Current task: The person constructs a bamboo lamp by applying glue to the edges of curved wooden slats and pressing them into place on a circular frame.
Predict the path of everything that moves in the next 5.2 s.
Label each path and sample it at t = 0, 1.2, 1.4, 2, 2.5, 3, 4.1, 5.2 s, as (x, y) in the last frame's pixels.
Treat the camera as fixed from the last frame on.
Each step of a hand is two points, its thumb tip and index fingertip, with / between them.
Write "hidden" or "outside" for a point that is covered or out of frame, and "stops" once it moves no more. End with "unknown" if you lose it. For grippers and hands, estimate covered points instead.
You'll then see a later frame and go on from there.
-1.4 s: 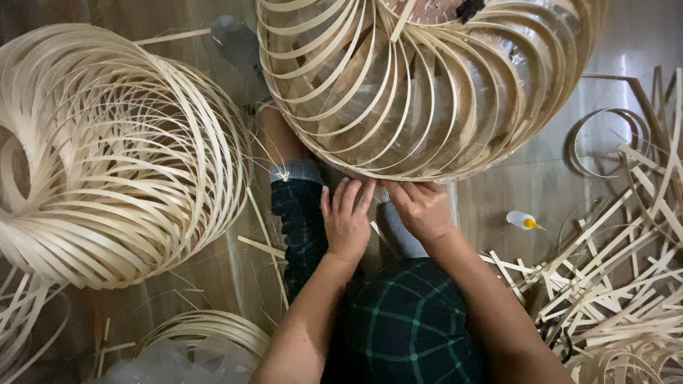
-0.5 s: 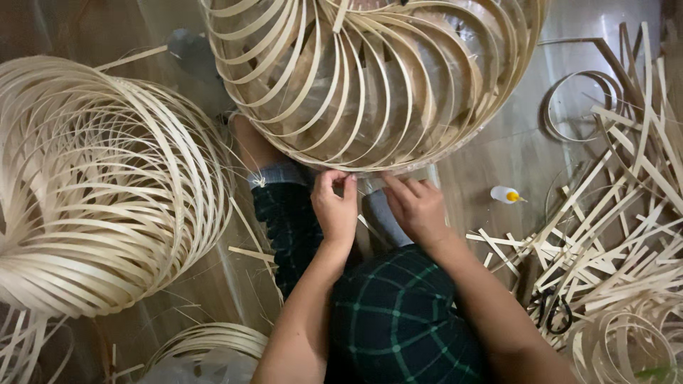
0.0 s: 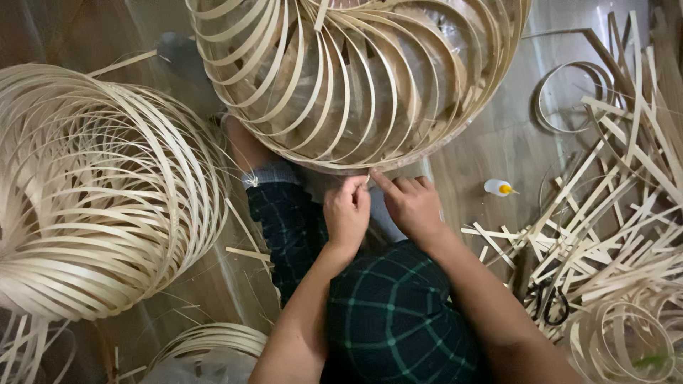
left hand: (365, 188)/(365, 181) (367, 189)/(364, 182) (379, 207)/(376, 203) (355, 192)/(363, 165) (347, 191)/(362, 163) (345, 196)/(359, 168) (359, 199)/(364, 175) (395, 218)/(416, 177)
right hand: (390, 192)/(374, 171) (373, 171)/(382, 172) (374, 169)/(382, 170) (381, 180)/(372, 165) (383, 179)/(371, 161) (382, 182)/(373, 165) (418, 158)/(423, 158) (434, 162)/(438, 160)

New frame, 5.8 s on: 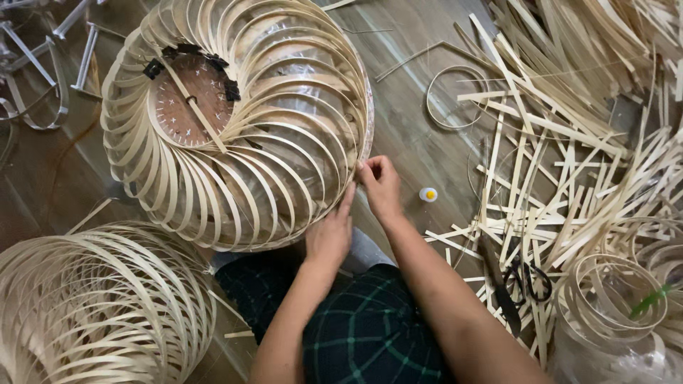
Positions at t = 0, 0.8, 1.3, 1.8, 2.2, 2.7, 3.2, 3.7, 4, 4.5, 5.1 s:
left hand: (348, 220)/(350, 184) (344, 222)/(341, 188) (332, 229)/(327, 204) (327, 228)/(326, 202) (328, 227)/(327, 201) (328, 228)/(324, 200) (321, 239)/(312, 215) (322, 237)/(320, 210) (323, 229)/(324, 199) stops
right hand: (360, 164)/(364, 168) (353, 171)/(360, 174) (340, 184)/(347, 188) (347, 180)/(350, 183) (346, 182)/(349, 190) (344, 176)/(343, 185) (347, 176)/(347, 181) (346, 177)/(345, 187) (343, 179)/(344, 190) (390, 159)/(388, 161) (346, 174)/(351, 178)

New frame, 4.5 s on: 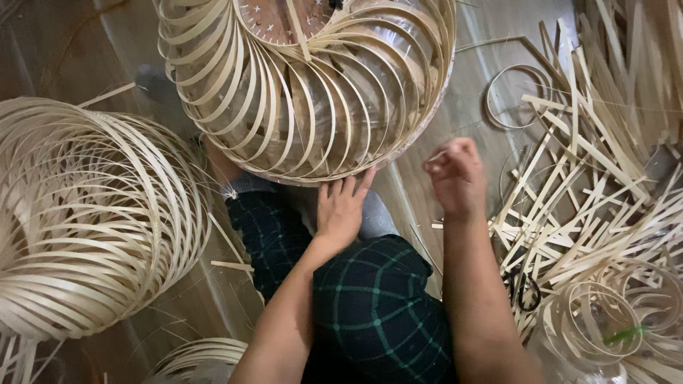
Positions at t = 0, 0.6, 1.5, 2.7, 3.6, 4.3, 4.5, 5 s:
left hand: (356, 198)/(372, 167) (359, 202)/(374, 171) (354, 207)/(354, 173) (342, 204)/(348, 173) (334, 208)/(336, 177) (358, 202)/(374, 172) (361, 194)/(382, 164) (372, 179)/(394, 153)
right hand: (454, 149)/(453, 150) (395, 150)/(398, 156) (379, 159)/(381, 169) (365, 172)/(368, 166) (359, 182)/(353, 176) (401, 150)/(401, 153) (396, 148)/(397, 152) (400, 138)/(402, 140)

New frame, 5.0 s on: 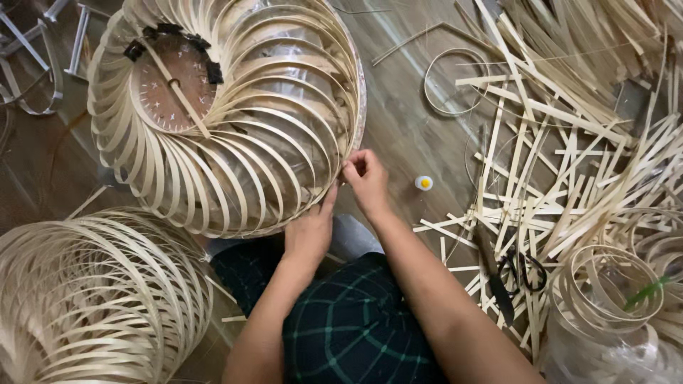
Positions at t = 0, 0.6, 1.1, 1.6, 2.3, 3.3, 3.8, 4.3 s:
small glue bottle with yellow nozzle: (424, 183) (424, 183) (410, 174) (405, 132) (410, 137) (410, 135) (406, 138) (400, 144)
right hand: (345, 160)/(349, 161) (409, 195)/(420, 198) (394, 177)/(401, 165) (377, 144)/(391, 126) (379, 143)/(387, 137) (378, 141)/(388, 134) (375, 146)/(385, 139) (372, 151)/(379, 146)

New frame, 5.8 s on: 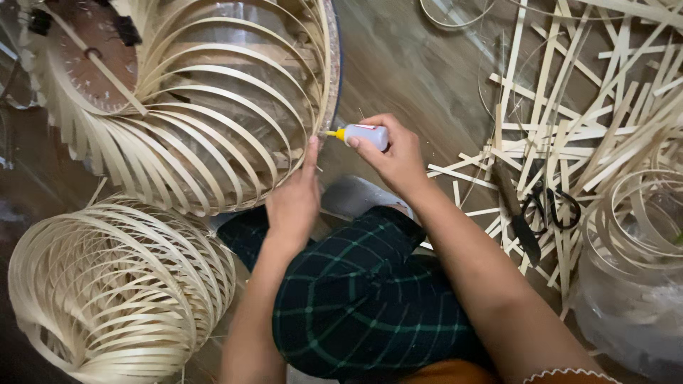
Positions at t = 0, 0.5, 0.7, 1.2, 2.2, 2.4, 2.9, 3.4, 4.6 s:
small glue bottle with yellow nozzle: (363, 135) (363, 141) (356, 151) (348, 155) (448, 133) (459, 143) (449, 147) stops
bamboo lamp on round mould with black clips: (179, 83) (179, 83) (179, 83) (179, 83) (179, 83) (179, 83) (179, 83) (179, 83) (169, 111)
left hand: (316, 179)/(312, 134) (293, 165)/(312, 136) (289, 159)/(310, 135) (287, 161)/(312, 135) (302, 203)/(303, 161) (305, 202)/(308, 161) (304, 201)/(302, 166) (311, 202)/(304, 169) (311, 204)/(300, 173)
right hand: (352, 140)/(363, 127) (350, 145)/(361, 129) (345, 158)/(352, 141) (336, 162)/(343, 146) (445, 142)/(457, 123) (457, 149)/(467, 131) (341, 155)/(343, 150) (321, 145)/(331, 146) (322, 153)/(330, 156)

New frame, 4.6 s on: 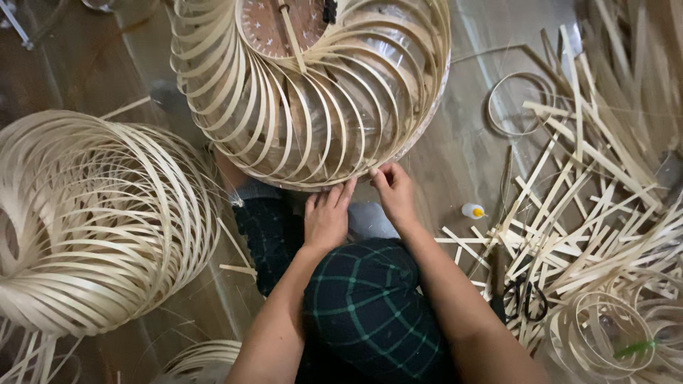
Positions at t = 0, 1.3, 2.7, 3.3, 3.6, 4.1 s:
small glue bottle with yellow nozzle: (474, 211) (474, 211) (474, 211) (474, 211) (486, 204) (485, 179)
left hand: (343, 206)/(352, 176) (375, 202)/(391, 172) (367, 204)/(383, 173) (374, 203)/(388, 174) stops
right hand: (374, 169)/(376, 175) (395, 160)/(415, 140) (399, 163)/(421, 139) (423, 221)/(428, 215) (461, 217)/(490, 209) (458, 203)/(486, 181)

